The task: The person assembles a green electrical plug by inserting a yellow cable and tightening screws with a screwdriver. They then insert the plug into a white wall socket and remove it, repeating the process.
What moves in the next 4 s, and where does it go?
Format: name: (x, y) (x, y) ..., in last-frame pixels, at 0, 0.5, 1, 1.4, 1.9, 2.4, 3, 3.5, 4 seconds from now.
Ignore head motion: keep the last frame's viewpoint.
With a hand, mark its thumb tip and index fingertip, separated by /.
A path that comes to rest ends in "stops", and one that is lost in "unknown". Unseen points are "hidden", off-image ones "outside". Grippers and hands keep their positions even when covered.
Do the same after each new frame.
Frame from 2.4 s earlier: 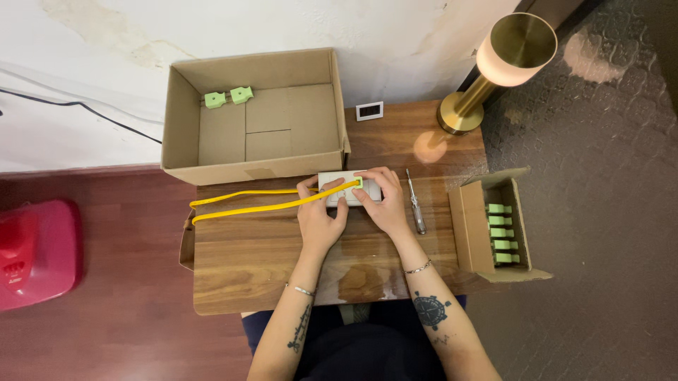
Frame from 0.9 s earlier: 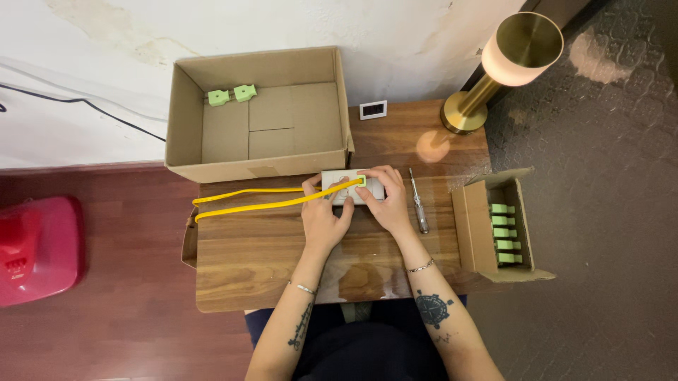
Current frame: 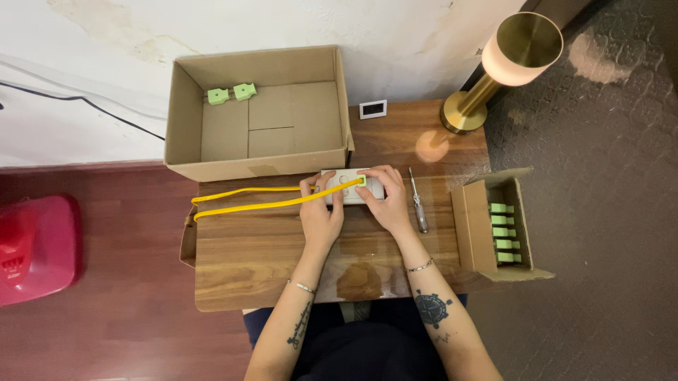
left hand: (339, 190)/(335, 172) (342, 190)/(332, 174) (343, 190)/(331, 174) (343, 189)/(329, 172) (344, 189)/(329, 172) (349, 189)/(329, 171) (350, 191)/(335, 172) (358, 200)/(345, 171) (358, 200)/(345, 171)

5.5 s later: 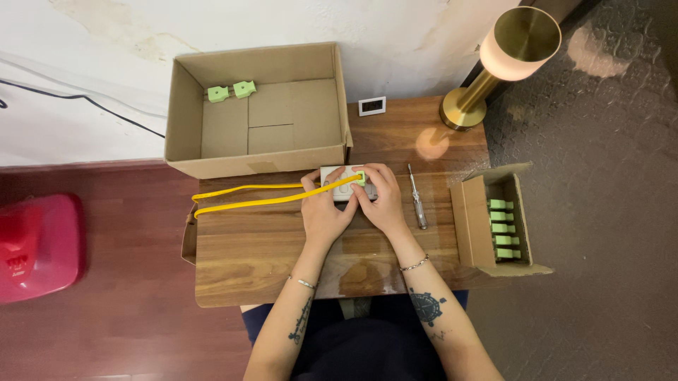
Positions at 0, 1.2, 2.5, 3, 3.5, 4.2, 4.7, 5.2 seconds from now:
green plug with yellow cable: (359, 178) (361, 180) (370, 195) (378, 222) stops
clear-handled screwdriver: (416, 198) (416, 198) (416, 198) (416, 198) (416, 198) (419, 204) (398, 213) (393, 213)
left hand: (357, 196)/(344, 167) (357, 196)/(344, 167) (360, 214)/(358, 208) (370, 228)/(371, 217) (383, 229)/(376, 214) stops
right hand: (352, 184)/(353, 169) (351, 185)/(354, 170) (361, 199)/(369, 188) (375, 228)/(375, 220) (409, 212)/(414, 203) (417, 206)/(427, 204) (392, 208)/(401, 204) (386, 207)/(397, 205)

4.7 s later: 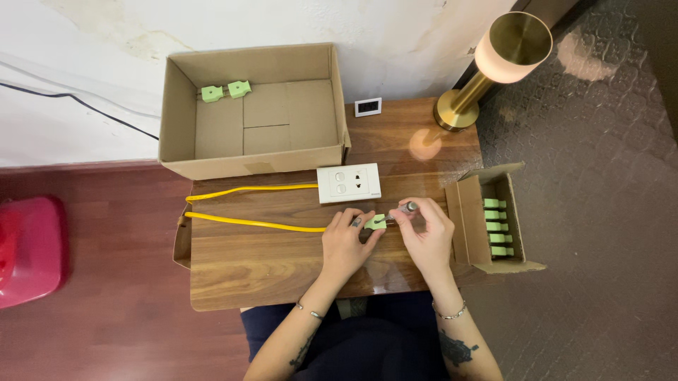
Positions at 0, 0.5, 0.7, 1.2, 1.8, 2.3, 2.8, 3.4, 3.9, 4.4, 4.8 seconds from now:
clear-handled screwdriver: (397, 214) (393, 213) (393, 213) (386, 213) (385, 215) (388, 212) (385, 212) (385, 212) (382, 210) (384, 208) (381, 213)
right hand: (391, 209)/(399, 205) (385, 208)/(395, 205) (384, 208)/(394, 206) (378, 212)/(381, 207) (385, 219)/(375, 194) (377, 214)/(388, 209) (380, 213)/(380, 208) (375, 215)/(388, 209) (378, 216)/(377, 194) (383, 214)/(374, 194) (384, 213)/(375, 209)

